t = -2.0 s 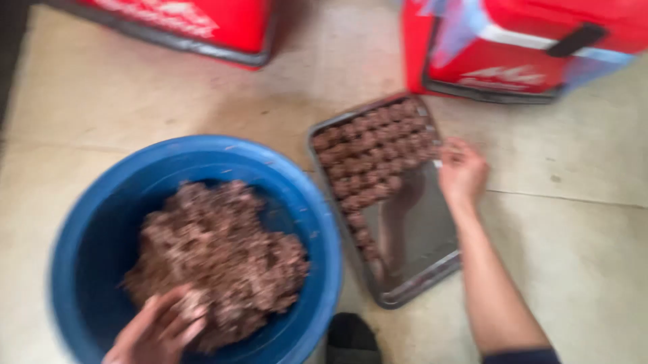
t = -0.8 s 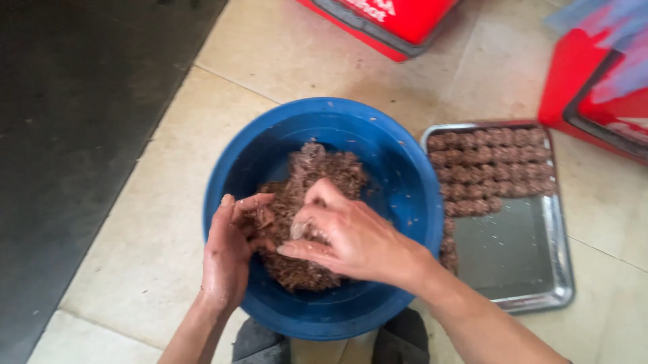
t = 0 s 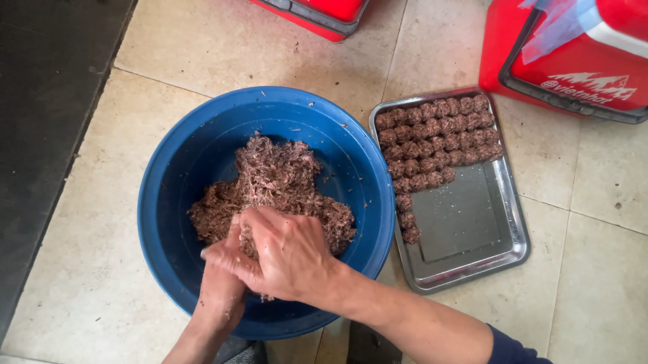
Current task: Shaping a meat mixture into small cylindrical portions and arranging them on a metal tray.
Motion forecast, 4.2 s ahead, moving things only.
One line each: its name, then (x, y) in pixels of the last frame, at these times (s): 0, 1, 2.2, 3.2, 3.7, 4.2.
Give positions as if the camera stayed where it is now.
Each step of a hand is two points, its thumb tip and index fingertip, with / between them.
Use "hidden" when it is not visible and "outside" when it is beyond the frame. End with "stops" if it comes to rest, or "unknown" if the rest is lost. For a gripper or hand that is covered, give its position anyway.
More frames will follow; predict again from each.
handful of meat mixture: (248, 246) (239, 263) (231, 262) (235, 265) (232, 266) (230, 264)
shaped meat portion: hidden (316, 215) (316, 200) (312, 225) (320, 228) (328, 224)
left hand: (240, 227)/(257, 219) (209, 220)/(256, 234) (201, 217)/(247, 232) (218, 223)/(249, 234) stops
right hand: (212, 255)/(246, 235) (307, 183)/(299, 193) (323, 178)/(304, 178) (313, 183)/(317, 217) (329, 178)/(334, 220) (334, 185)/(327, 214)

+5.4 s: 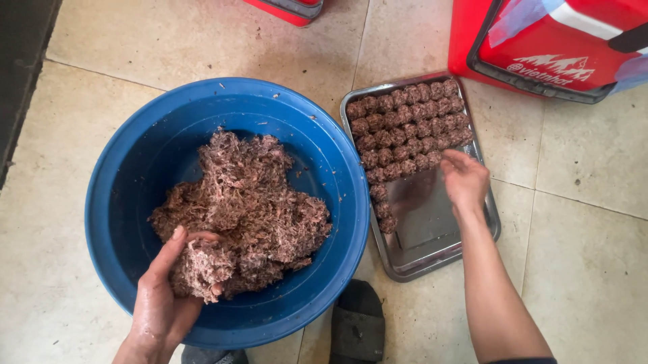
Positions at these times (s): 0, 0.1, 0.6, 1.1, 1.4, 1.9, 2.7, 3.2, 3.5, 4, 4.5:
handful of meat mixture: (202, 269) (205, 268) (231, 243) (235, 272) (243, 269) (217, 256) (230, 263) (231, 262) (225, 265) (223, 264) (214, 265)
shaped meat portion: hidden hidden hidden (243, 239) (255, 232) (297, 209) (301, 210) (289, 205) (308, 219) (346, 207) (459, 175)
left hand: (176, 229)/(214, 236) (179, 231)/(218, 239) (209, 225)/(208, 200) (217, 233)/(247, 219) (228, 235)/(257, 232) (202, 227)/(226, 218) (230, 234)/(234, 231) (227, 232)/(238, 224) (225, 231)/(237, 224) (220, 234)/(235, 222) (200, 237)/(221, 227)
right hand: (444, 166)/(444, 153) (450, 159)/(452, 145) (209, 231)/(226, 232) (214, 240)/(228, 236) (218, 236)/(240, 239) (290, 172)/(288, 197) (295, 177)/(274, 193) (289, 185)/(269, 182) (302, 174)/(311, 212) (349, 171)/(334, 194) (478, 164)/(463, 155)

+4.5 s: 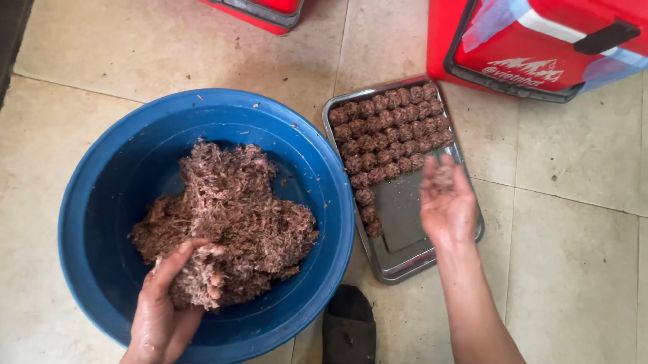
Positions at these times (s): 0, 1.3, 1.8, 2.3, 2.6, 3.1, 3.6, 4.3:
handful of meat mixture: (199, 279) (207, 283) (222, 303) (203, 283) (203, 280) (207, 289) (215, 278) (207, 276)
shaped meat portion: (443, 178) (434, 156) stops
shaped meat portion: hidden hidden (217, 264) (273, 231) (275, 239) (238, 259) (256, 247) (272, 245)
left hand: (184, 251)/(206, 239) (181, 236)/(207, 213) (163, 233)/(223, 219) (185, 234)/(233, 265) (181, 233)/(231, 257) (168, 238)/(225, 219) (173, 236)/(220, 228) (169, 235)/(213, 232)
right hand: (461, 167)/(447, 158) (189, 260)/(217, 265) (187, 274)/(193, 259) (278, 187)/(258, 223) (266, 201)/(260, 220) (206, 285)/(195, 265) (236, 250)/(227, 244) (254, 224)/(250, 222)

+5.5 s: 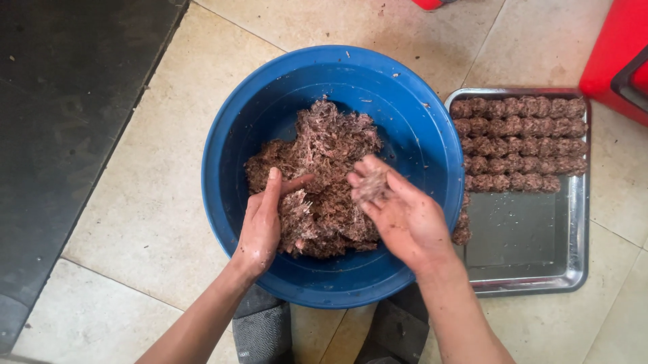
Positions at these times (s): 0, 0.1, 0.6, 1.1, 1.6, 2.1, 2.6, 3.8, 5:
handful of meat mixture: (296, 219) (296, 218) (294, 217) (291, 216) (287, 221) (288, 220) (292, 222) (310, 233) (294, 219)
shaped meat portion: (371, 186) (395, 181) (390, 206) (411, 195) (582, 231) (581, 192) (572, 182) stops
shaped meat portion: hidden hidden hidden hidden hidden hidden hidden (338, 213) (383, 204)
left hand: (271, 170)/(313, 178) (275, 171)/(317, 176) (274, 170)/(316, 174) (267, 167)/(308, 175) (263, 173)/(302, 180) (264, 171)/(306, 194) (281, 181)/(308, 212) (307, 197)/(327, 191) (275, 178)/(307, 211)
right hand: (391, 170)/(371, 153) (406, 168)/(387, 154) (404, 157)/(398, 201) (425, 165)/(422, 197) (619, 208)/(590, 197) (582, 190)/(598, 182) (617, 195)/(634, 178) (308, 220)/(332, 212) (393, 170)/(372, 186)

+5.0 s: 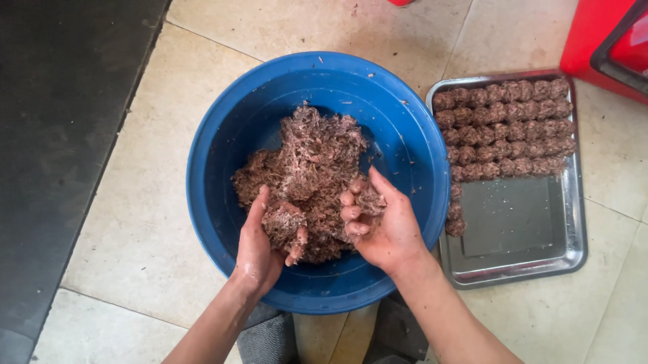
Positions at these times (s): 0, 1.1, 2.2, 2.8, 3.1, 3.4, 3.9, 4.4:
handful of meat mixture: (283, 225) (267, 223) (262, 224) (295, 232) (317, 235) (316, 239) (292, 226) (286, 225)
shaped meat portion: (370, 200) (569, 214) (563, 163) (554, 155) stops
shaped meat portion: hidden hidden hidden hidden (342, 203) (334, 200) (362, 186) (359, 199)
left hand: (260, 186)/(296, 215) (246, 186)/(276, 205) (242, 188)/(275, 207) (262, 177)/(303, 170) (309, 199)/(335, 220) (310, 204)/(330, 221) (296, 195)/(305, 186) (288, 194)/(298, 188)
right hand: (376, 165)/(357, 184) (593, 205)/(577, 194) (563, 168)/(564, 157) (305, 233)/(303, 204) (321, 196)/(322, 197) (306, 188)/(321, 214) (365, 145)/(361, 183) (361, 152)/(372, 196)

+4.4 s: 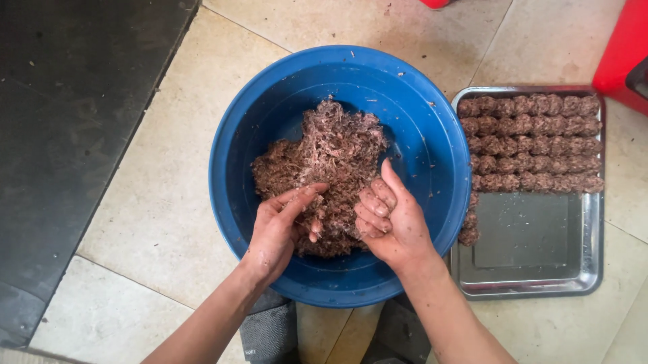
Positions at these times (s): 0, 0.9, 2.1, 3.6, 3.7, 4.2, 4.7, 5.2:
handful of meat mixture: (307, 222) (307, 221) (299, 222) (276, 204) (275, 202) (290, 210) hidden hidden
shaped meat portion: (383, 205) (374, 196) (488, 205) (479, 199) stops
clump of meat mixture: hidden hidden hidden (312, 199) (320, 218) (335, 241) (306, 207) (316, 214)
left hand: (312, 192)/(323, 187) (313, 191)/(319, 206) (297, 194)/(310, 202) (263, 168)/(274, 189) (263, 170)/(273, 189) (282, 182)/(299, 181) (292, 174)/(324, 182) (303, 192)/(327, 202)
right hand: (390, 159)/(397, 204) (388, 180)/(369, 166) (493, 211)/(501, 195) (314, 204)/(311, 198) (321, 229)/(319, 211) (354, 256)/(330, 228) (369, 202)/(357, 192) (310, 186)/(331, 202)

